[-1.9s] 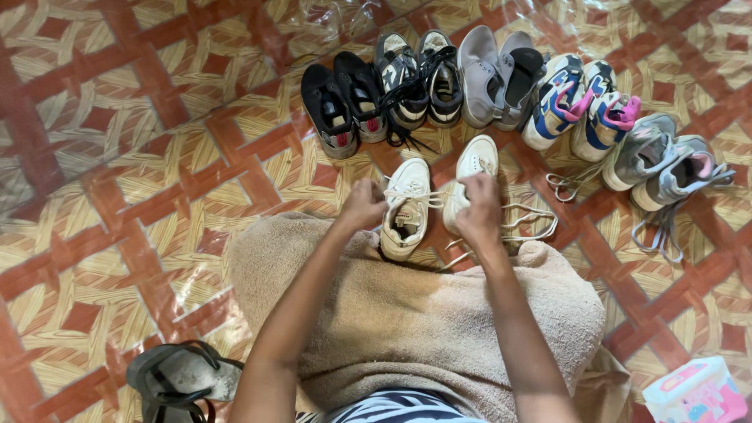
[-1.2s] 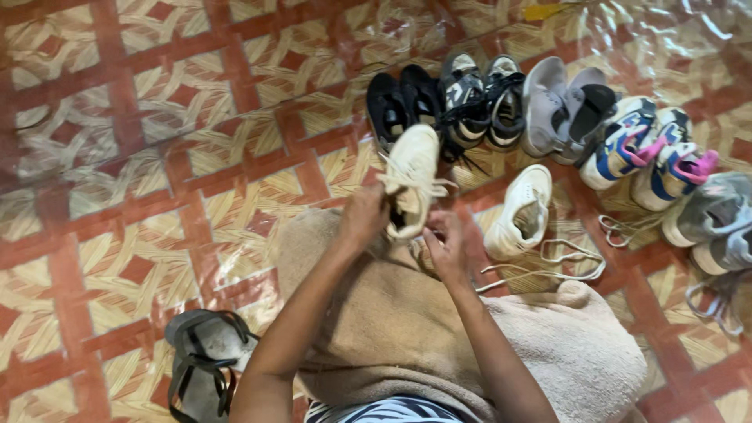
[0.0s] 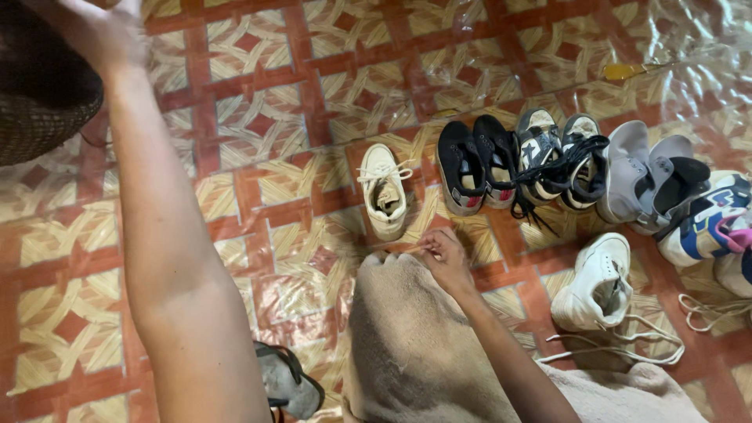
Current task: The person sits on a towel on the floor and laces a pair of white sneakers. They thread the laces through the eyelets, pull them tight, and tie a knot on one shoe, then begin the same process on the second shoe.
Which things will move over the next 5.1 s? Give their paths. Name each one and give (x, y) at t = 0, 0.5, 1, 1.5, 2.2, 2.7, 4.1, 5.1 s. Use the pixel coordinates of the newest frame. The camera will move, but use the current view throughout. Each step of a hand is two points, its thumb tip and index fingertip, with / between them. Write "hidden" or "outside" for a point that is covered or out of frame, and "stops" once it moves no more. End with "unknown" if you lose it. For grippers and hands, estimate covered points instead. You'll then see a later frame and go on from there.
white sneaker: (595, 283) (595, 283) (595, 283) (595, 283) (595, 283) (635, 306) (534, 296) (526, 298)
white shoelace: (629, 342) (629, 342) (629, 342) (629, 342) (629, 342) (629, 342) (615, 328) (535, 230)
dark round mesh object: (41, 85) (57, 64) (45, 281) hidden hidden hidden hidden hidden
left hand: outside (72, 64)/(56, 66) (80, 157)/(62, 157) (124, 158)/(106, 154) (216, 79)/(204, 59) (499, 242)/(507, 226) (516, 304)/(519, 297) (479, 171)/(486, 178)
right hand: (422, 251)/(422, 246) (425, 249)/(426, 244) (415, 253)/(415, 246) (417, 257)/(416, 250) (471, 276)/(471, 271) (598, 328)/(630, 318) (594, 329)/(596, 325) (594, 300)/(595, 296)

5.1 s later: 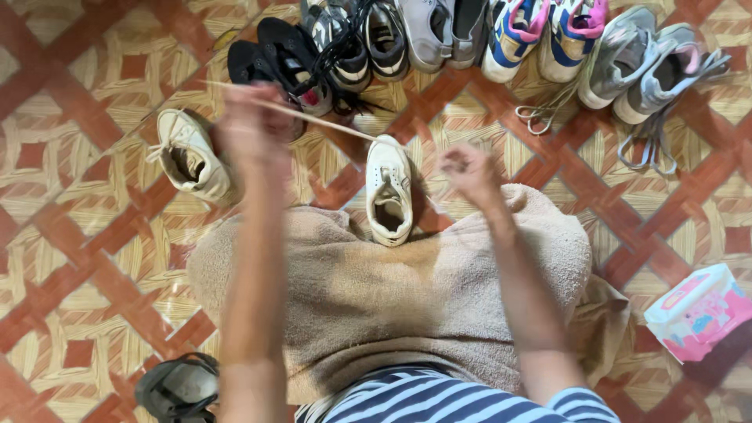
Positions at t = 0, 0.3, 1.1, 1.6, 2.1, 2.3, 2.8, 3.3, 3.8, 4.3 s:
white shoelace: (347, 128) (291, 115) (343, 143) (336, 141) (334, 144) (336, 147) (334, 142) (334, 143) (336, 143) (424, 167)
left hand: (241, 98)/(255, 103) outside (384, 173)/(382, 172) (387, 176)/(382, 173) (378, 181)/(376, 182) (380, 183)/(380, 184) (389, 175)/(388, 176) (390, 174)/(388, 173) (386, 177)/(386, 175) (382, 179)/(383, 175)
right hand: (444, 163)/(443, 158) (481, 112)/(490, 99) (398, 180)/(397, 175) (405, 176)/(403, 170) (397, 171)/(396, 172) (402, 175)/(400, 173) (407, 176)/(404, 169) (402, 174)/(400, 171) (405, 165)/(404, 165) (555, 137)/(557, 135)

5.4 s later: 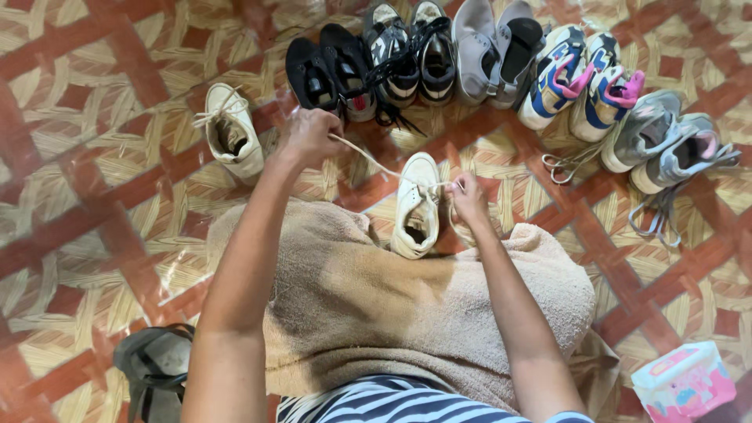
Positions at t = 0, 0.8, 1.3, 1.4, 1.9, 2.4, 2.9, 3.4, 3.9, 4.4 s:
white shoelace: (405, 179) (435, 167) (439, 199) (439, 204) (448, 210) (477, 211) (471, 216) stops
left hand: (343, 144)/(343, 138) (375, 154)/(368, 164) (398, 170)/(393, 179) (405, 175)/(402, 180) (423, 175)/(411, 182) (418, 205)/(414, 181) (398, 184)/(400, 182) (395, 187)/(401, 183) (399, 187)/(405, 183) (401, 180)/(397, 182)
right hand: (454, 183)/(456, 179) (478, 175)/(482, 167) (448, 179)/(441, 168) (434, 188)/(427, 161) (425, 181)/(425, 174) (430, 183)/(433, 181) (412, 187)/(418, 185) (411, 184)/(415, 186) (412, 184)/(415, 184) (412, 192)/(413, 185)

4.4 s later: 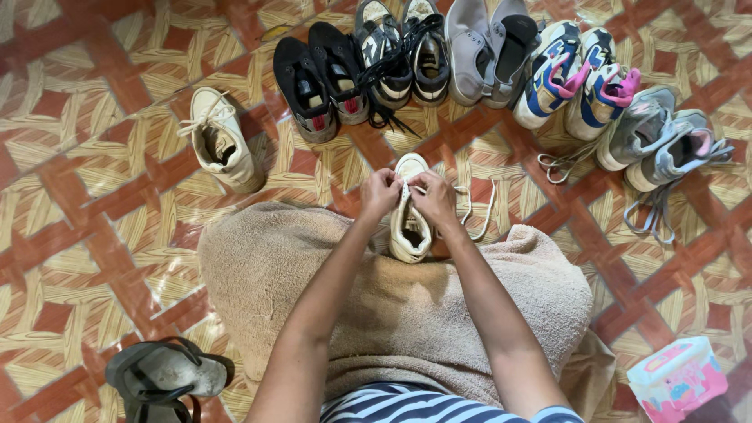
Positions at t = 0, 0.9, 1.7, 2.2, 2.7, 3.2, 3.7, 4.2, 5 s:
white sneaker: (410, 208) (424, 210) (424, 207) (424, 204) (434, 204) (458, 227) stops
white shoelace: (468, 214) (405, 185) (403, 174) (411, 176) (426, 181) (432, 184) (475, 191) (464, 141) (485, 105)
left hand: (398, 180)/(394, 181) (301, 133)/(305, 139) (322, 153)/(318, 151) (391, 178)/(382, 166) (435, 212)/(417, 180) (412, 204)/(394, 170) (454, 88)/(459, 99) (516, 28)/(537, 57) (496, 28)/(527, 44)
right hand: (410, 192)/(411, 185) (434, 194)/(431, 182) (426, 195)/(432, 181) (437, 185)/(442, 181) (445, 182)/(444, 183) (486, 198)/(487, 190) (633, 128)/(624, 111) (514, 130)/(507, 122) (479, 145)/(483, 144)

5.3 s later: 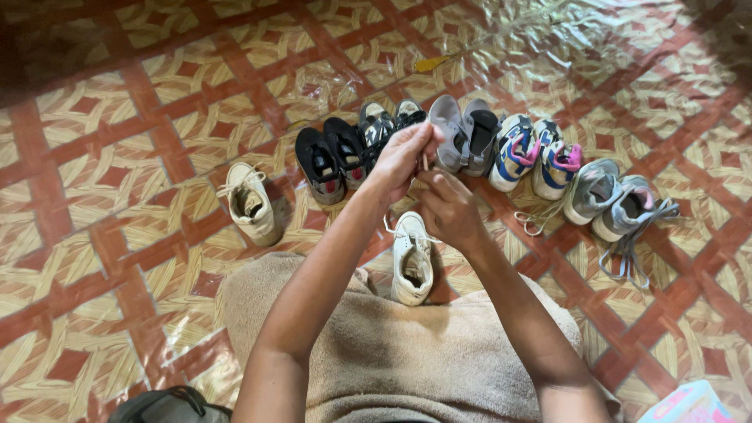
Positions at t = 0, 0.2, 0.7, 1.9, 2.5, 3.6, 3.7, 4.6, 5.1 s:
white shoelace: (419, 179) (401, 171) (386, 175) (419, 166) (429, 166) (429, 166) (428, 169) (422, 171) (421, 175)
left hand: (428, 123)/(441, 136) (398, 93)/(407, 107) (375, 85)/(390, 97) (447, 40)/(461, 58) (481, 50)/(492, 70) (494, 42)/(508, 57) (493, 44)/(507, 58) (485, 50)/(500, 68) (485, 52)/(498, 71)
right hand: (423, 197)/(420, 188) (440, 196)/(452, 176) (413, 241)/(416, 235) (411, 237)/(416, 228) (408, 237)/(411, 232) (404, 241)/(407, 233) (405, 240)/(408, 233) (407, 231)/(401, 230) (401, 236)/(394, 232)

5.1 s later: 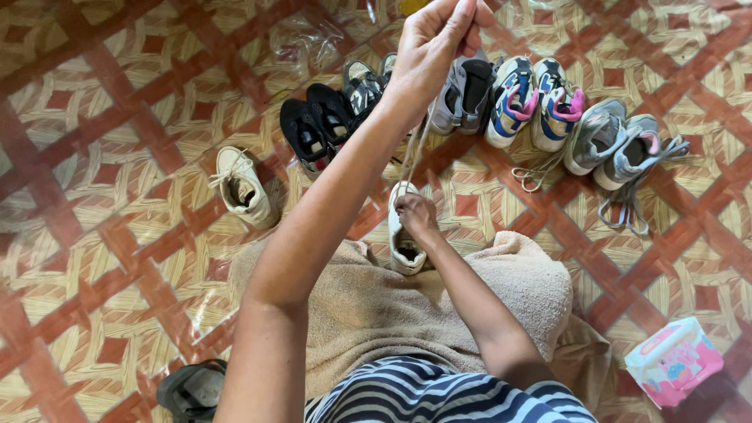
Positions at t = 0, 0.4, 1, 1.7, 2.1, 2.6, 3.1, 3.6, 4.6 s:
white shoelace: (415, 147) (414, 149) (418, 144) (413, 138) (414, 139) (415, 137) (391, 170) (407, 173) (411, 179)
left hand: (469, 3)/(488, 24) (468, 15)/(485, 36) outside/(482, 13) (446, 2)/(457, 31) (443, 2)/(460, 24) outside/(455, 23) (357, 75)/(357, 62) (408, 216)/(411, 210) (414, 224)/(409, 220)
right hand: (404, 207)/(397, 204) (404, 202)/(388, 197) (414, 217)/(414, 216) (412, 209)/(411, 203) (414, 202)/(418, 201) (418, 213)/(417, 203) (415, 222)/(417, 215) (425, 222)/(423, 217) (425, 220)/(419, 221)

